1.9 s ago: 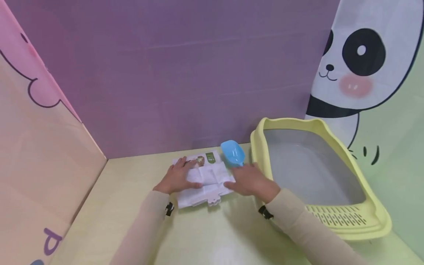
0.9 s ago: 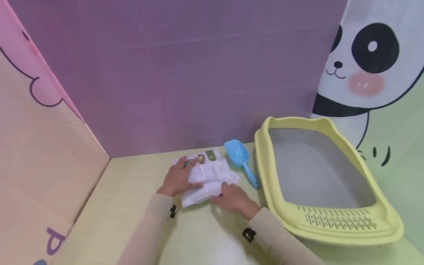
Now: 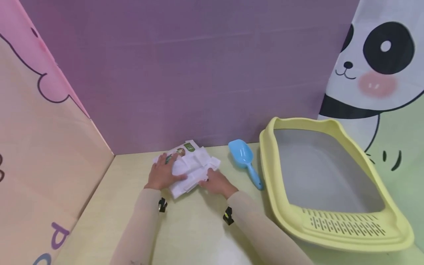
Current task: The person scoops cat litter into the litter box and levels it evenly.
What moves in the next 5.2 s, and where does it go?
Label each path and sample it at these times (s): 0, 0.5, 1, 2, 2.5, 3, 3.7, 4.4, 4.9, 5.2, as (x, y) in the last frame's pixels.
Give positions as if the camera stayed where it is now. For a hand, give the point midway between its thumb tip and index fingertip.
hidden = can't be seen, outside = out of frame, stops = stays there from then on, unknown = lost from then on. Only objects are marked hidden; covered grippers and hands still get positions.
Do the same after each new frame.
white bag clip: (200, 181) (199, 178) (200, 178) (202, 179) (202, 179) (203, 183) (218, 185) (222, 186) stops
right hand: (205, 178) (205, 179) (206, 179) (206, 180) (206, 179) (209, 181) (223, 181) (229, 177) (244, 163) (247, 165)

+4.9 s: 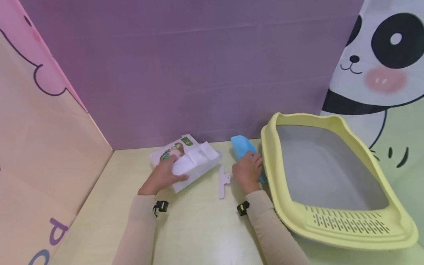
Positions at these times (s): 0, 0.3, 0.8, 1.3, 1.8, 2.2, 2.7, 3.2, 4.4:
blue plastic scoop: (245, 152) (244, 152) (243, 153) (235, 146) (227, 138) (223, 140) (222, 143) (220, 144) (224, 169)
left hand: (185, 169) (188, 169) (193, 172) (212, 186) (216, 190) (209, 188) (209, 183) (203, 179) (202, 163)
right hand: (244, 159) (247, 161) (246, 161) (237, 154) (232, 148) (229, 150) (228, 151) (230, 151) (241, 168)

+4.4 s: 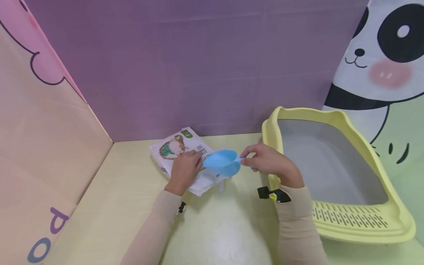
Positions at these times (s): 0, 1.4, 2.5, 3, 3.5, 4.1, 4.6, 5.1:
blue plastic scoop: (225, 163) (221, 170) (213, 163) (219, 164) (217, 159) (219, 158) (218, 159) (218, 165)
left hand: (203, 157) (202, 155) (202, 155) (202, 156) (197, 160) (193, 164) (194, 165) (199, 170)
right hand: (242, 162) (233, 165) (219, 154) (230, 151) (229, 146) (227, 146) (227, 148) (223, 153)

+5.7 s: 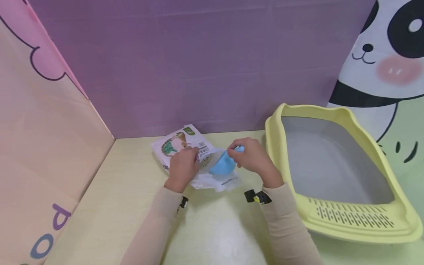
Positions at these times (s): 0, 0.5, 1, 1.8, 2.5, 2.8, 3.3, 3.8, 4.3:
blue plastic scoop: (224, 163) (222, 161) (221, 160) (214, 157) stops
left hand: (197, 159) (199, 149) (202, 148) stops
right hand: (230, 152) (228, 149) (227, 150) (222, 149) (224, 164) stops

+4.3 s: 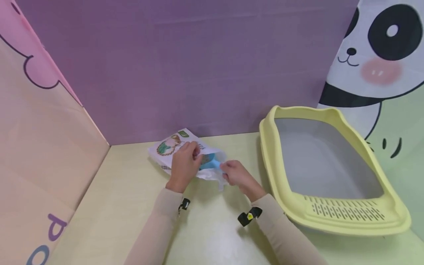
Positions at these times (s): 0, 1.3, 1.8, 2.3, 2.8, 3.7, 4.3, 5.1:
blue plastic scoop: (211, 163) (212, 163) (212, 162) (213, 162) (220, 163) (271, 131) (311, 128) (320, 152)
scoopful of beige cat litter: (206, 158) (207, 158) (206, 157) (207, 157) (214, 160) (263, 128) (300, 124) (309, 147)
right hand: (221, 168) (221, 168) (223, 168) (229, 168) (242, 173) (302, 149) (338, 142) (346, 160)

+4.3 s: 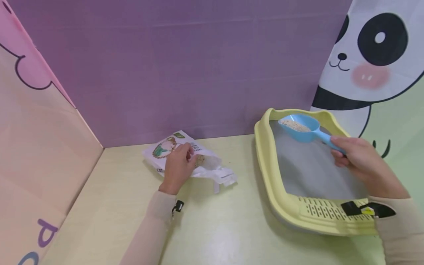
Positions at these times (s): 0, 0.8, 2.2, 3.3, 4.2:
blue plastic scoop: (305, 130) (314, 153) (312, 150) (312, 159) (319, 159)
scoopful of beige cat litter: (295, 126) (303, 149) (301, 150) (295, 160) (297, 163)
right hand: (330, 143) (338, 161) (337, 153) (332, 161) (337, 160)

